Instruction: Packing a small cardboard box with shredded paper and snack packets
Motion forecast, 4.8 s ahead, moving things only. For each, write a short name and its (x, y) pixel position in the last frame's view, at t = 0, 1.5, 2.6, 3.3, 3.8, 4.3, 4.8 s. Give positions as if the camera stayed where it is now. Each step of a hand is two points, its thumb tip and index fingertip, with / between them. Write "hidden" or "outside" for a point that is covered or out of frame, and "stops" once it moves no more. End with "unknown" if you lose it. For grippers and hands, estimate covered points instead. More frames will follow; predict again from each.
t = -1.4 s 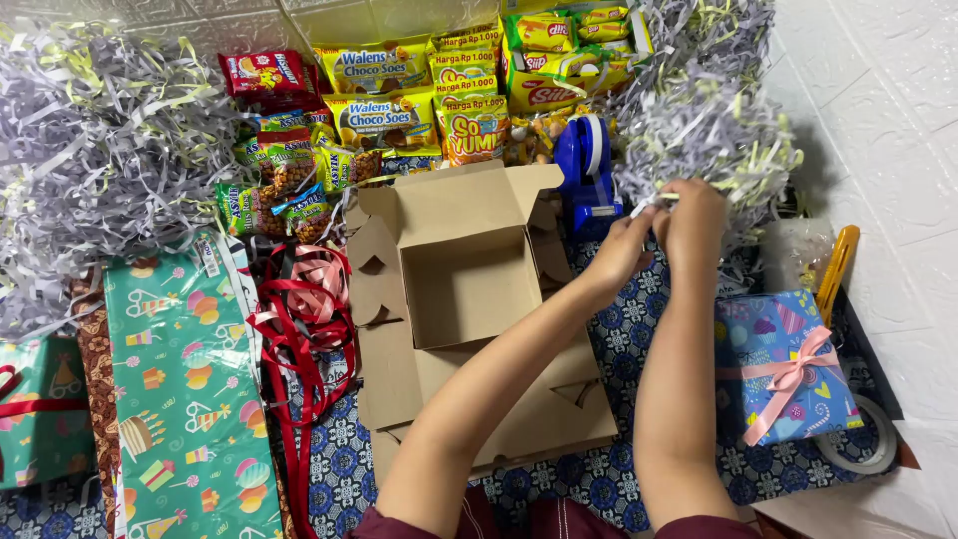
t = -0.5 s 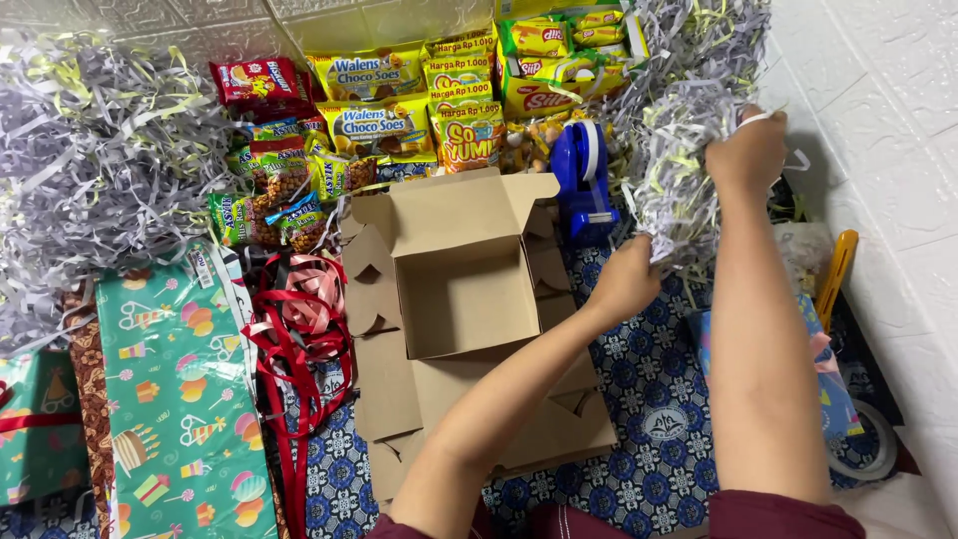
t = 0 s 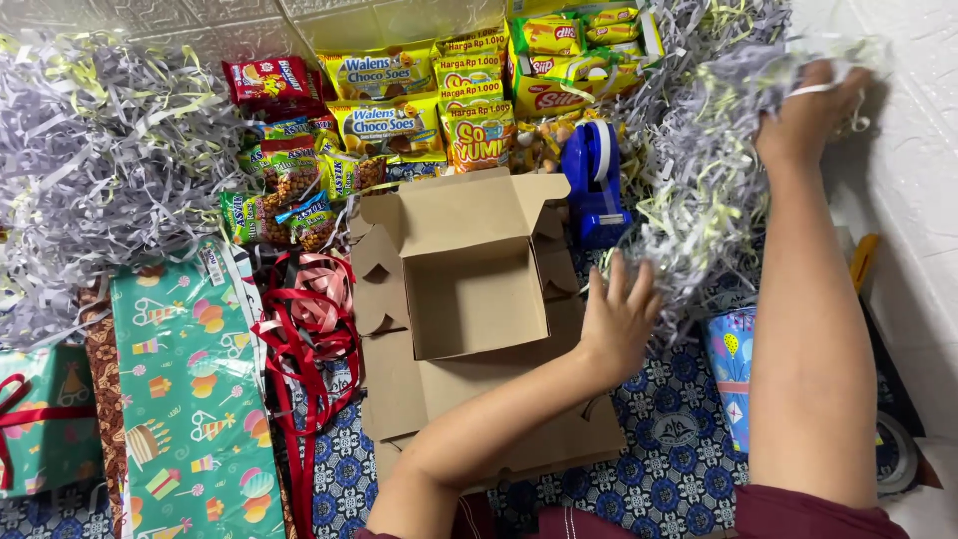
handful of shredded paper: (663, 273) (472, 281) (487, 287) (488, 299) (491, 296) (484, 309) (499, 307)
large bunch of shredded paper: (741, 142) (729, 156) (717, 172) stops
left hand: (639, 338)/(656, 284) (429, 306)/(439, 280) (454, 315)/(462, 268) (474, 327)/(484, 276) (459, 307)/(417, 233) (457, 289)/(470, 274) (480, 313)/(481, 280)
right hand: (811, 72)/(865, 69) (703, 184)/(731, 137) (518, 278)/(507, 267) (521, 318)/(497, 306) (525, 279)/(527, 213) (508, 302)/(493, 303) (536, 326)/(514, 284)

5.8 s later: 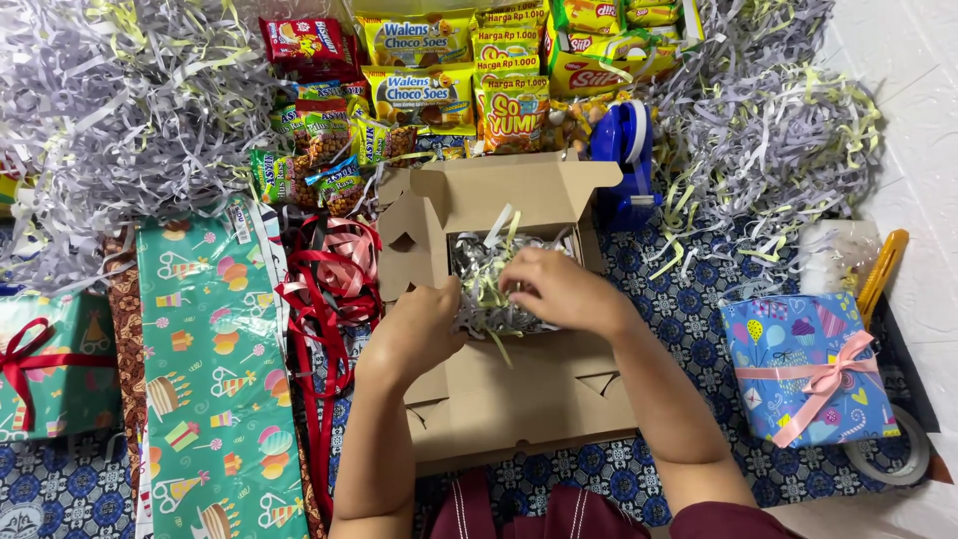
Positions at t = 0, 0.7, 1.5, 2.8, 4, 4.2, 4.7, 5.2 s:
handful of shredded paper: (506, 284) (513, 282) (512, 280) (526, 292) (523, 277) (523, 277) (509, 267) (509, 272)
left hand: (458, 339)/(446, 311) (491, 291)/(488, 278) (476, 314)/(490, 291) (489, 260)/(496, 261) (500, 329)/(485, 262) (493, 363)/(495, 304) (492, 316)/(490, 322) (477, 297)/(485, 306)
right hand: (516, 293)/(501, 280) (535, 304)/(514, 269) (536, 317)/(527, 293) (560, 252)/(554, 205) (602, 298)/(605, 278) (600, 288)/(610, 304) (531, 312)/(516, 306) (532, 283)/(523, 248)

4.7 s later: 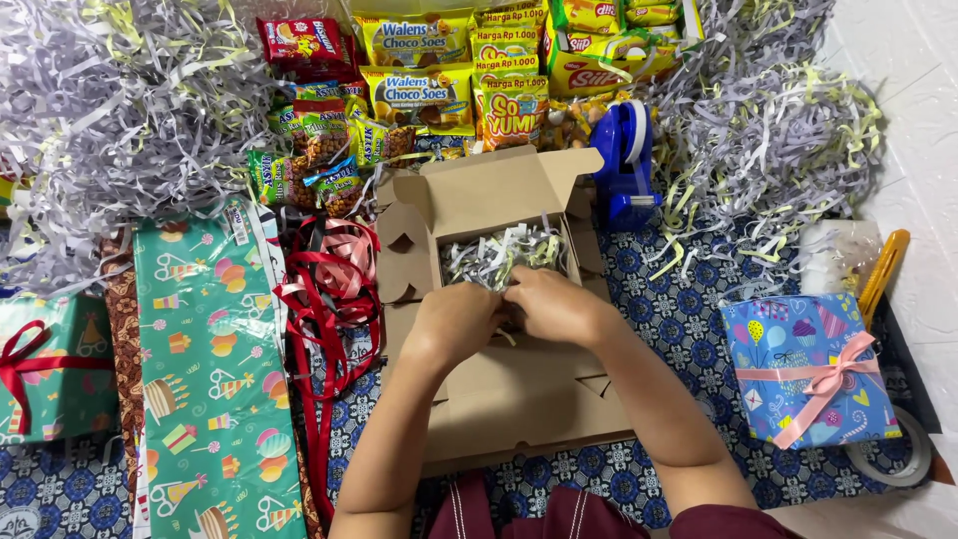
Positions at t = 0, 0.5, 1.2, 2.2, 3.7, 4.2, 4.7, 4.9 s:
left hand: (489, 316)/(487, 322) (474, 296)/(482, 305) (490, 275)/(494, 269) (500, 315)/(499, 238) (494, 311)/(500, 279) (477, 294)/(490, 261) (489, 309)/(507, 271) (475, 312)/(491, 289)
right hand: (528, 311)/(513, 306) (528, 283)/(520, 247) (538, 292)/(519, 284) (548, 283)/(526, 251) (566, 255)/(562, 250) (533, 316)/(542, 315) (541, 308)/(546, 310) (543, 298)/(532, 296)

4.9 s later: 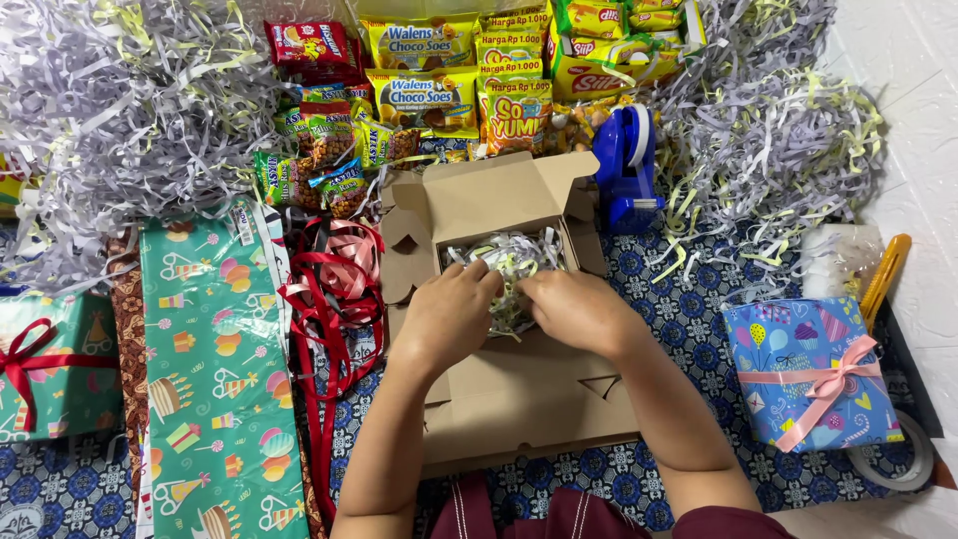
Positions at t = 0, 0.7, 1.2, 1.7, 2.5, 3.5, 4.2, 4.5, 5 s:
left hand: (476, 312)/(491, 288) (483, 317)/(480, 322) (476, 298)/(484, 309) (491, 283)/(493, 272) (482, 323)/(497, 274) (502, 308)/(518, 290) (473, 299)/(484, 280) (491, 333)/(497, 333) (477, 300)/(500, 295)
right hand: (543, 298)/(532, 296) (528, 310)/(506, 305) (536, 290)/(519, 288) (539, 282)/(515, 264) (542, 279)/(537, 246) (552, 275)/(550, 281) (565, 312)/(565, 316) (536, 285)/(524, 292) (537, 299)/(515, 282)

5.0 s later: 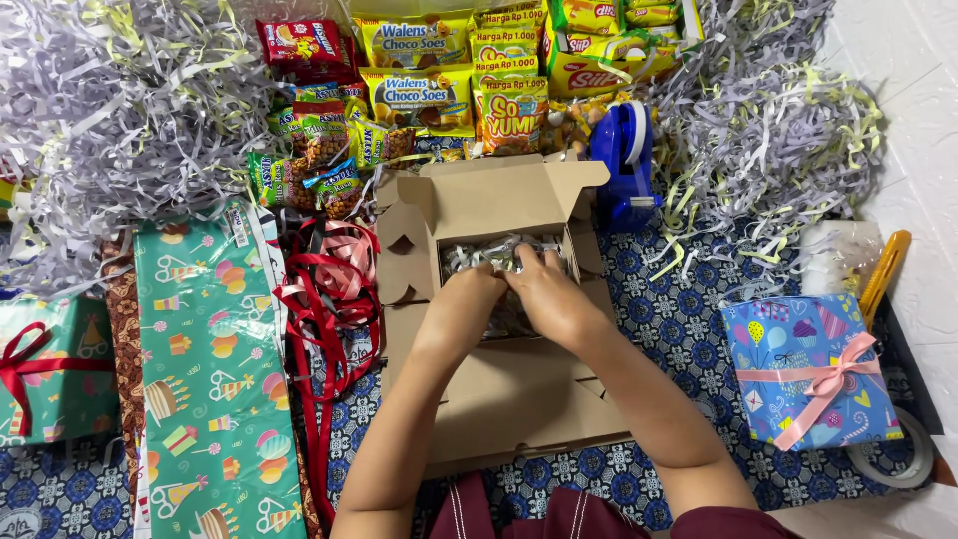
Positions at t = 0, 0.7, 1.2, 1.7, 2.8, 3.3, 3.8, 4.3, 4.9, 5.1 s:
yellow So Yumi snack packet: (510, 115) (510, 115) (510, 115) (510, 115) (510, 115) (511, 111) (521, 87) (490, 288) (481, 292) (478, 295)
left hand: (475, 299)/(499, 294) (475, 309)/(495, 274) (475, 256)/(484, 253) (471, 275)/(485, 257) (426, 203)/(397, 204) (449, 224)/(432, 209) (442, 230)/(431, 222) stops
right hand: (535, 298)/(513, 281) (538, 274)/(531, 261) (534, 250)/(516, 251) (536, 285)/(511, 265) (573, 201)/(563, 196) (519, 130)/(553, 77) (541, 106)/(551, 88) (504, 294)/(506, 248) (486, 295)/(486, 258) (468, 310)/(462, 283)

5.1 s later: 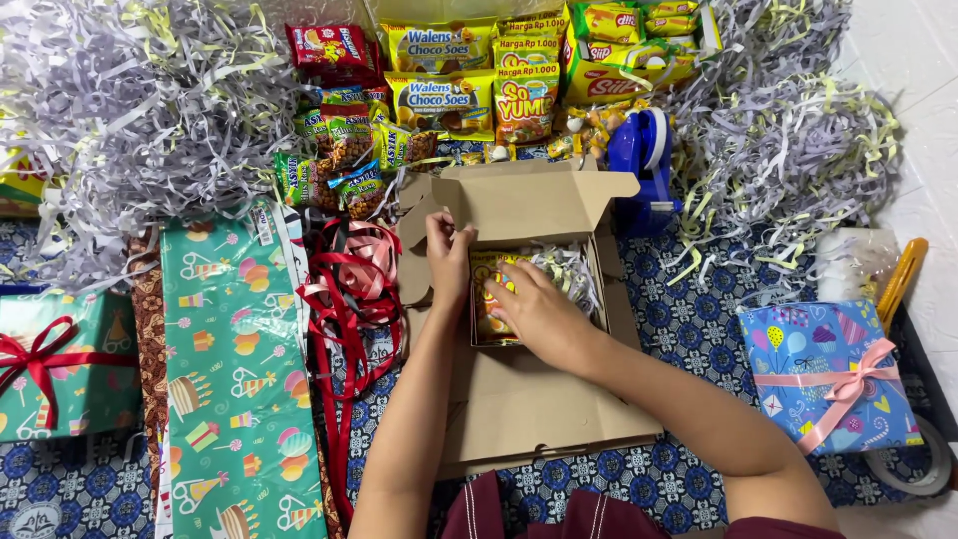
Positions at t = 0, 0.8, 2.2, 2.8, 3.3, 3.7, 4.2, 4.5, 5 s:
small green and blue snack packet: (358, 190) (360, 170) (557, 261) (557, 261) (557, 268) (564, 252) (559, 247) (556, 253) (564, 250)
red snack packet: (328, 45) (328, 45) (328, 45) (328, 45) (328, 45) (348, 38) (327, 8) (429, 48) (576, 278)
left hand: (468, 228)/(453, 224) (376, 192)/(355, 160) (537, 274)/(543, 274) (533, 280)/(545, 280) (389, 104)/(396, 92) (345, 66)/(318, 5) (333, 40)/(315, 22) (415, 84)/(412, 51) (570, 301)/(567, 277)
right hand: (493, 308)/(487, 281) (534, 301)/(521, 280) (572, 256)/(561, 253) (557, 270)/(557, 267) (563, 273)/(558, 265) (569, 269)/(562, 245) (565, 269)/(560, 239) (566, 258)/(560, 245) (589, 291)/(586, 272)

